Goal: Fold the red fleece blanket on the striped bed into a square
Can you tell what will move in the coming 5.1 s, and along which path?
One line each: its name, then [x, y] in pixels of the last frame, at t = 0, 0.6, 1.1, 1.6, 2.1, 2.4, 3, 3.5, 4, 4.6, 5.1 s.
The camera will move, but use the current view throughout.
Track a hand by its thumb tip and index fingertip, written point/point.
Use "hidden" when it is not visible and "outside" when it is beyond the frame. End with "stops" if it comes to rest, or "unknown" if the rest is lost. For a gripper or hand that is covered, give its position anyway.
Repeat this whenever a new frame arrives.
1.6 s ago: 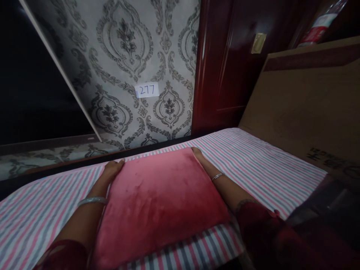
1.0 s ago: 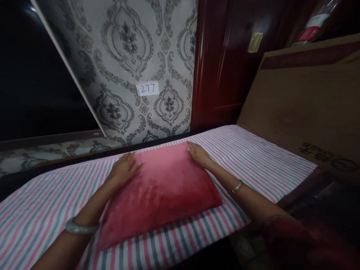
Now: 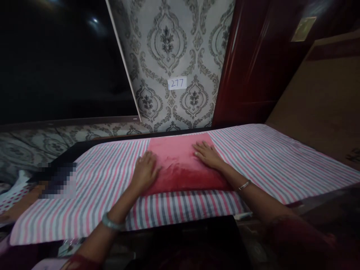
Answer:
left hand: [159, 167]/[156, 157] [180, 192]/[183, 178] [170, 189]/[174, 176] [165, 189]/[169, 175] [166, 184]/[169, 169] [205, 191]/[209, 173] [201, 192]/[208, 175] [175, 171]/[173, 158] [186, 158]/[191, 153] [181, 140]/[180, 141] [161, 137]/[157, 142]
right hand: [193, 153]/[191, 146] [175, 145]/[171, 140] [167, 150]/[161, 145] [157, 145]/[153, 142] [173, 150]/[167, 145] [190, 150]/[184, 144] [195, 137]/[193, 131] [189, 169]/[183, 159] [171, 182]/[161, 173] [171, 180]/[162, 170] unknown

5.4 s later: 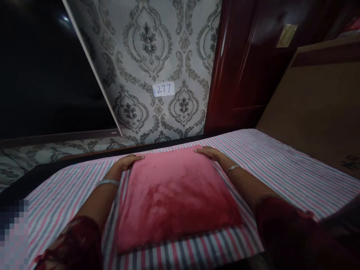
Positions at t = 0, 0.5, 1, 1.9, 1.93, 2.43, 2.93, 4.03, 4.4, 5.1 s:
red fleece blanket: [174, 192] [173, 134] [181, 195] [184, 195] [184, 195] [176, 193] [179, 195] stops
left hand: [148, 159]/[143, 160] [106, 128]/[103, 116] [123, 254]/[134, 242] [150, 226]/[152, 205] [146, 222]/[150, 203] unknown
right hand: [194, 150]/[197, 151] [227, 122]/[229, 102] [257, 228]/[243, 219] [212, 224]/[202, 205] [213, 224]/[203, 205] [221, 175]/[216, 169] [212, 160]/[211, 161] [200, 155]/[202, 157] [211, 153]/[207, 155] [210, 159]/[214, 161]

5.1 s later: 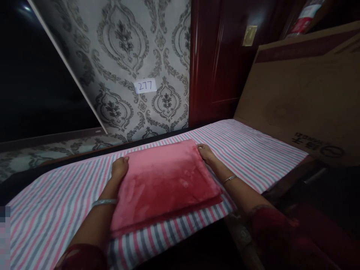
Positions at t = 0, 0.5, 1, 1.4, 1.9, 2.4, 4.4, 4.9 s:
left hand: [130, 156]/[129, 161] [130, 181]/[124, 190] [122, 192]/[120, 198] [123, 215]/[116, 222] [114, 220]/[114, 226] [115, 216]/[115, 221] [131, 154]/[126, 154] [130, 164]/[125, 159]
right hand: [191, 148]/[194, 149] [199, 169]/[200, 168] [206, 174]/[206, 172] [213, 195]/[208, 189] [212, 194]/[206, 186] [216, 193]/[210, 187] [190, 143]/[191, 147] [199, 166]/[201, 165]

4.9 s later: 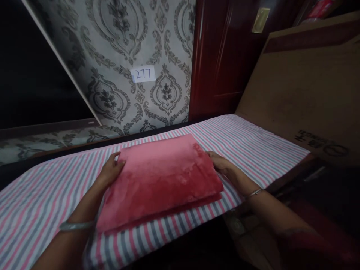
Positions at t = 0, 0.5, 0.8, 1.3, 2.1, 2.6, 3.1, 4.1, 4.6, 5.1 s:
left hand: [126, 159]/[121, 153] [117, 191]/[113, 191] [112, 217]/[109, 222] [110, 217]/[107, 224] [110, 205]/[106, 213] [119, 187]/[113, 201] [117, 188]/[114, 198] [113, 205]/[111, 213] [150, 182]/[146, 165] [147, 202]/[148, 184]
right hand: [199, 163]/[201, 162] [212, 181]/[210, 181] [215, 182]/[212, 182] [221, 181]/[213, 175] [219, 180]/[211, 177] [207, 169]/[202, 169] [206, 174]/[202, 173] [221, 185]/[216, 181] [168, 195]/[158, 177] [164, 194]/[150, 184]

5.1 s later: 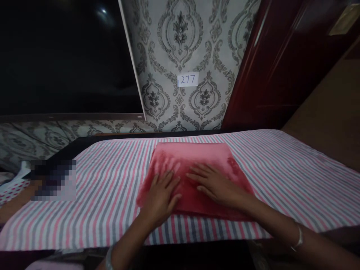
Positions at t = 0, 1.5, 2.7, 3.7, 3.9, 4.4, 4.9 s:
left hand: [178, 192]/[180, 177] [202, 215]/[203, 192] [253, 233]/[250, 201] [170, 191]/[166, 175] [166, 191]/[164, 177] [153, 172]/[150, 168] [165, 159]/[159, 151]
right hand: [195, 190]/[183, 177] [181, 175]/[172, 166] [208, 156]/[203, 148] [177, 203]/[168, 186] [193, 202]/[184, 184] [247, 185]/[243, 175] [235, 175]/[237, 161]

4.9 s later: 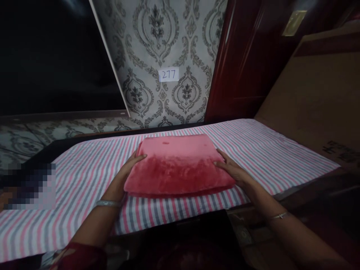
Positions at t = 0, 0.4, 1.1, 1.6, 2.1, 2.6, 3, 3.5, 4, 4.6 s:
red fleece blanket: [178, 164] [174, 154] [175, 158] [181, 166] [185, 163] stops
left hand: [150, 152]/[145, 146] [140, 153]/[132, 142] [143, 150]/[124, 142] [140, 181]/[129, 169] [209, 182]/[206, 162] [205, 184]/[206, 166] [211, 159]/[212, 147] [188, 146]/[187, 137] [202, 138]/[203, 132] [172, 131]/[169, 132]
right hand: [213, 159]/[216, 148] [211, 143]/[211, 131] [211, 146]/[208, 135] [217, 139]/[219, 133] [198, 147]/[197, 139] [200, 143]/[199, 135] [201, 150]/[204, 138] [197, 155]/[201, 145] [209, 143]/[212, 133] [206, 147]/[211, 139]

